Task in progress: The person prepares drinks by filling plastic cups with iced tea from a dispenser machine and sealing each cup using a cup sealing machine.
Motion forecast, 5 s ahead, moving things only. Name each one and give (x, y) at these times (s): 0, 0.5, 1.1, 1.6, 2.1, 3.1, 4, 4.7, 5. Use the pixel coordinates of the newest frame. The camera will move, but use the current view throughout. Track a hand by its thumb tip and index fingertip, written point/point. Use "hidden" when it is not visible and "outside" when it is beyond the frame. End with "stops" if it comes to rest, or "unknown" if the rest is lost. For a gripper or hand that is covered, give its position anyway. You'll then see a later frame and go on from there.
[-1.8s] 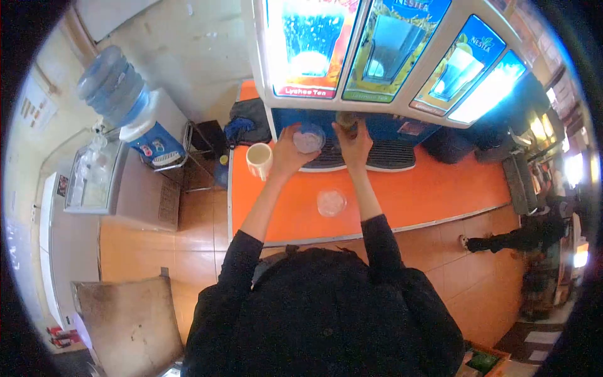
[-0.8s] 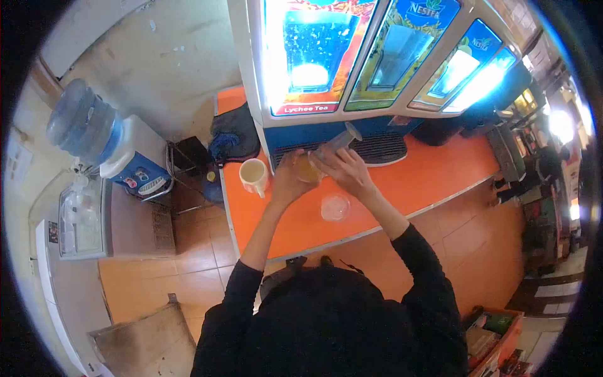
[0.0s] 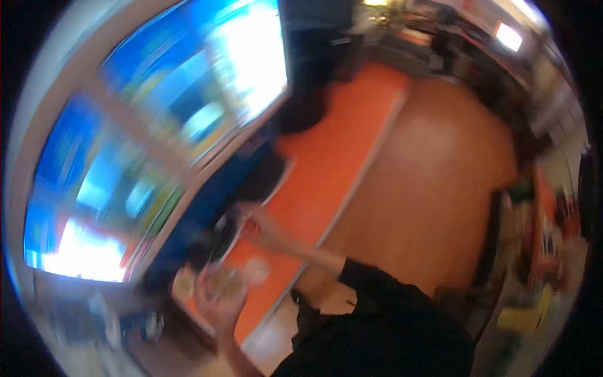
clear plastic drink cup: (224, 285) (460, 153) (539, 168) (549, 196) stops
left hand: (243, 287)/(208, 268) (469, 167)/(464, 135) (541, 174)/(541, 165) (550, 200)/(552, 194) (559, 207)/(560, 202) (560, 203)/(559, 206) (557, 189)/(557, 187) (546, 185)/(549, 181) (546, 183)/(549, 180)
right hand: (242, 235)/(241, 207) (502, 187)/(503, 186) (564, 213)/(563, 216) unknown

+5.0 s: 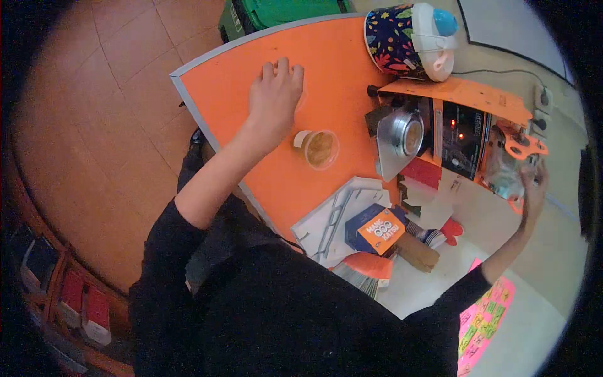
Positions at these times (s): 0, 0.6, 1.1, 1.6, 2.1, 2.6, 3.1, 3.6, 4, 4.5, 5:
clear plastic drink cup: (290, 96) (319, 92) (437, 157) (452, 148) (336, 97) (335, 105) (335, 105) (335, 105) (328, 100) (327, 99) (460, 146)
clear plastic drink cup: (413, 136) (413, 136) (413, 136) (413, 136) (413, 136) (413, 136) (416, 136) (458, 141) (360, 45) stops
left hand: (280, 100)/(289, 74) (308, 98)/(320, 73) (417, 167)/(442, 137) (429, 155)/(452, 124) (318, 109)/(334, 69) (383, 118)/(384, 77) (423, 112)/(415, 121) (413, 80)/(401, 100) (308, 121)/(338, 82) (306, 115)/(339, 80) (440, 156)/(464, 126)
right hand: (519, 169)/(542, 158) (515, 165)/(529, 154) (507, 183)/(518, 162) (519, 188)/(524, 164) (518, 185)/(521, 157) (521, 193)/(526, 165) (413, 134)/(437, 138) (454, 136)/(474, 139) (349, 37)/(382, 40) (365, 49)/(379, 54) (511, 231)/(510, 227)

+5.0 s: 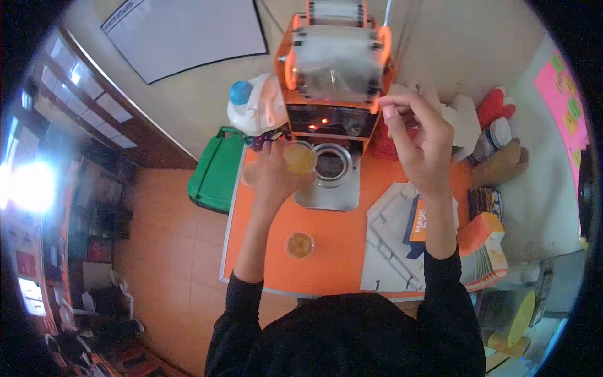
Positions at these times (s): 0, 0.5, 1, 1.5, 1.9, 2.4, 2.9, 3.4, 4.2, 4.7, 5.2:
clear plastic drink cup: (299, 158) (333, 162) (328, 162) (328, 162) hidden hidden hidden hidden hidden hidden hidden
metal sliding tray of the cup sealer: (329, 185) (329, 185) (329, 185) (326, 181) (329, 150) (330, 145) (331, 146) (333, 146) (333, 146) hidden hidden
black-handled lever of the cup sealer: (388, 8) (388, 8) (388, 8) (388, 8) (388, 8) (388, 8) (388, 8) (388, 8) (411, 161) hidden hidden
roll of clear sealing film: (337, 58) (337, 58) (337, 58) (357, 77) (361, 73) (358, 72) (350, 60) (345, 53) (348, 49) hidden hidden
left hand: (309, 178)/(286, 144) (344, 172)/(320, 150) (351, 149)/(324, 119) (368, 70)/(328, 42) (371, 68)/(332, 40) (366, 62)/(333, 35) (370, 64)/(337, 28) (370, 69)/(337, 32) (359, 62)/(342, 24) (542, 206)/(553, 172) unknown
right hand: (390, 109)/(387, 105) (433, 128)/(432, 124) (378, 181)/(384, 186) (341, 197)/(335, 199) (342, 156)/(341, 157) (335, 149)/(336, 149) (335, 150)/(336, 148) (407, 62)/(404, 70) (402, 175)/(396, 170) (382, 371)/(385, 370) outside

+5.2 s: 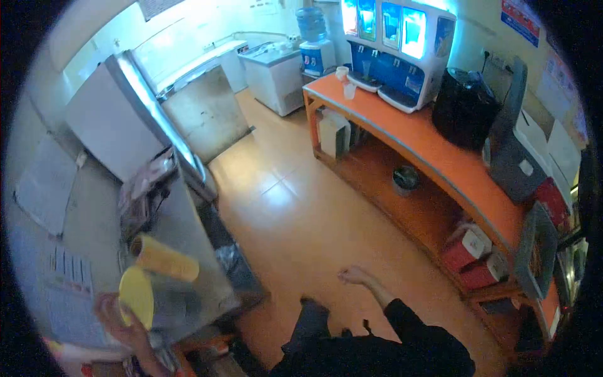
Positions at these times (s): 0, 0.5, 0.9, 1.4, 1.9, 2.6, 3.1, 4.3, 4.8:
clear plastic drink cup: (350, 91) (350, 91) (350, 91) (350, 90) (338, 73) (340, 63) (343, 60) (352, 59) (355, 61)
left hand: (119, 303)/(112, 295) (306, 107)/(304, 98) (348, 91)/(346, 73) (348, 93)/(353, 83) (337, 77)/(340, 67) (341, 67)/(342, 56) (344, 64)/(344, 53) (354, 63)/(351, 53) (357, 64)/(354, 55)
right hand: (337, 276)/(341, 274) (363, 99)/(365, 101) (363, 68)/(372, 69) (370, 58)/(377, 60) (369, 59)/(374, 59) (371, 61)/(376, 61) (370, 60)/(377, 59) (368, 60)/(375, 61) (365, 64)/(369, 58)

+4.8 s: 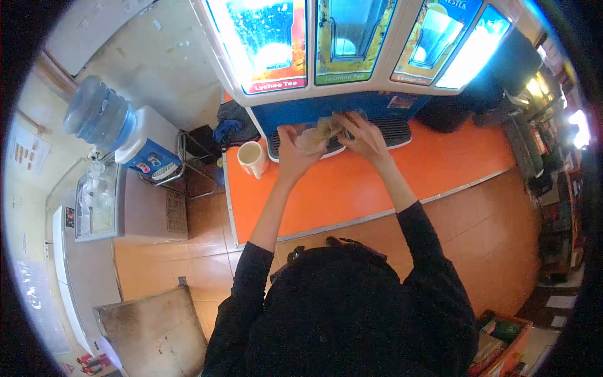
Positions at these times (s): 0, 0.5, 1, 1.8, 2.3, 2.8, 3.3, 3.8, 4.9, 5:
clear plastic drink cup: (310, 141) (315, 143) (306, 145) (371, 185) (517, 282) (536, 328) (536, 345) (529, 347) (523, 348) (523, 348)
tall clear measuring glass: (341, 124) (345, 119) (336, 123) (365, 121) hidden hidden hidden hidden hidden hidden
left hand: (326, 148)/(294, 130) (332, 153)/(298, 134) (323, 155)/(289, 136) (382, 203)/(357, 168) (514, 288)/(519, 265) (528, 333)/(540, 320) (530, 348)/(540, 341) (526, 350)/(533, 345) (514, 375)/(512, 376) unknown
right hand: (340, 137)/(337, 115) (348, 134)/(337, 117) (331, 137)/(336, 118) (402, 182)/(414, 148) (512, 291)/(530, 271) (537, 326)/(542, 329) unknown

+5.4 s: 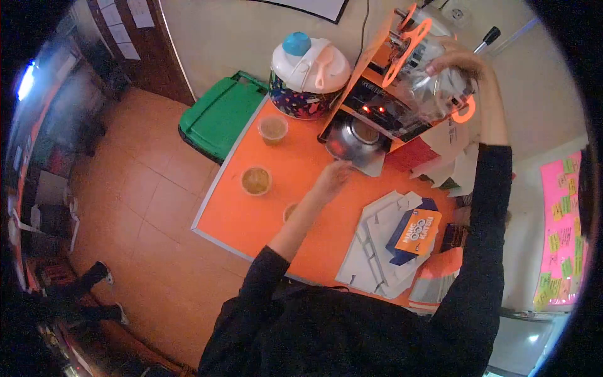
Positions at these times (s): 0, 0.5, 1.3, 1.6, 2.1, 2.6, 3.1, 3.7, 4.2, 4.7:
clear plastic drink cup: (364, 132) (359, 148) (359, 148) (359, 148) (359, 148) (359, 148) (356, 146) (316, 130) (293, 153) (297, 153)
metal sliding tray of the cup sealer: (356, 148) (351, 167) stops
roll of clear sealing film: (433, 77) (432, 75) (451, 73) (474, 67) (478, 73) (436, 76) stops
left hand: (343, 162)/(347, 161) (333, 188)/(339, 182) (322, 174)/(320, 172) (300, 164)/(318, 165) (311, 139)/(340, 151) (299, 165)/(302, 164) (321, 136)/(344, 139) (269, 155)/(274, 152) (304, 242)/(294, 196) (295, 237)/(284, 213)
right hand: (434, 72)/(424, 51) (427, 88)/(447, 24) (447, 60)/(444, 39) (474, 36)/(476, 37) (485, 48)/(480, 42) (434, 51)/(416, 28) (342, 162)/(355, 135) (305, 132)/(319, 103) (291, 168)/(298, 140) (299, 237)/(292, 203)

